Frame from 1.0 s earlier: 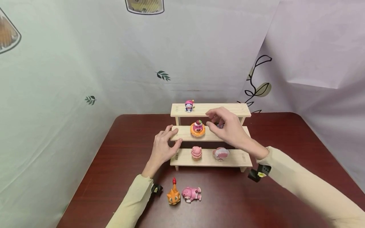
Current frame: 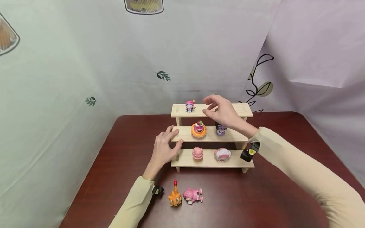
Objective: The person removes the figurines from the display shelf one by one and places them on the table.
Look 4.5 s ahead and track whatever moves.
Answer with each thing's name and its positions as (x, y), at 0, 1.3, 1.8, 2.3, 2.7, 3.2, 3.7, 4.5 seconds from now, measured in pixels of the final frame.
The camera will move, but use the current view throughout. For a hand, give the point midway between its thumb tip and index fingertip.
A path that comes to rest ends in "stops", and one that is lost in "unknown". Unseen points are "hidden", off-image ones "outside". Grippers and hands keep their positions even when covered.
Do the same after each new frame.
small pink-hooded white figurine: (190, 106) (189, 106) (189, 106) (189, 107) (190, 106) (193, 106) (197, 108) (203, 120)
right hand: (202, 107) (188, 104) (186, 105) (185, 105) (186, 105) (189, 105) (193, 108) (200, 120)

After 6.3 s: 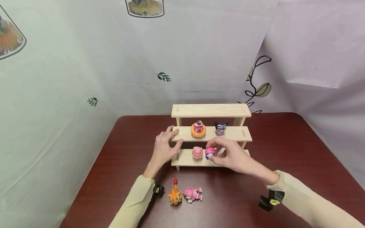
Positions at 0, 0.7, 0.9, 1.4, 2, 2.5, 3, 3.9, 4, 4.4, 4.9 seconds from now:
small pink-hooded white figurine: (210, 153) (210, 169) (211, 172) (212, 179) (211, 185) (210, 188) stops
right hand: (207, 156) (208, 172) (208, 175) (209, 182) (208, 188) (207, 191) unknown

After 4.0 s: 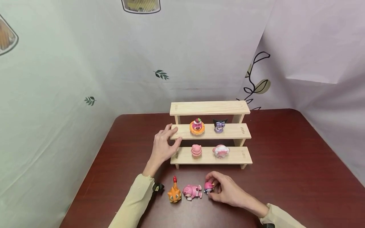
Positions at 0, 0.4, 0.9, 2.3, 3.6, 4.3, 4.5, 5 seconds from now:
black and purple Kuromi figurine: (220, 126) (220, 126) (220, 126) (220, 126) (221, 127) (224, 129) (225, 131) (227, 138)
right hand: (205, 191) (210, 187) (219, 170) (219, 126) (219, 127) (221, 130) (222, 132) (224, 140)

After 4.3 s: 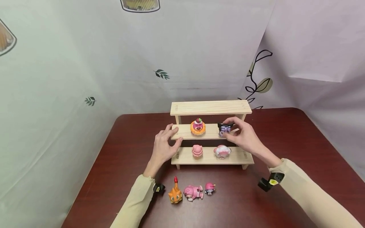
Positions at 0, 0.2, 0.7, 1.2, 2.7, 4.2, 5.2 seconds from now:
black and purple Kuromi figurine: (225, 129) (226, 132) (229, 139) (229, 148) (228, 176) (225, 184) (224, 185)
right hand: (222, 130) (223, 132) (225, 140) (226, 149) (225, 178) (221, 187) (221, 188)

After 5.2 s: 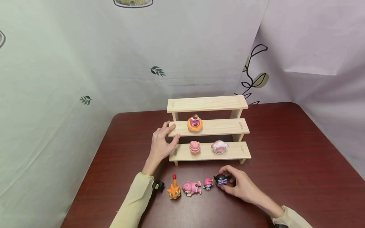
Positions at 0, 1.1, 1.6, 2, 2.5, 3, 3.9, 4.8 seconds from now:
right hand: (219, 183) (226, 164) (215, 141) (207, 130) (201, 125) (196, 124) stops

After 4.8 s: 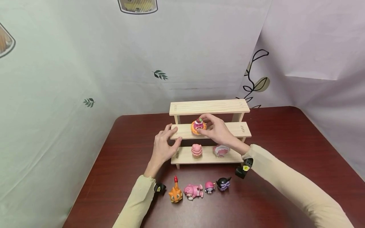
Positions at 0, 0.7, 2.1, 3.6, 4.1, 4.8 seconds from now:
pink bear figurine in orange tart: (198, 127) (204, 128) (220, 132) (235, 147) (240, 152) (242, 163)
right hand: (196, 126) (201, 128) (219, 132) (234, 147) (240, 153) (242, 164)

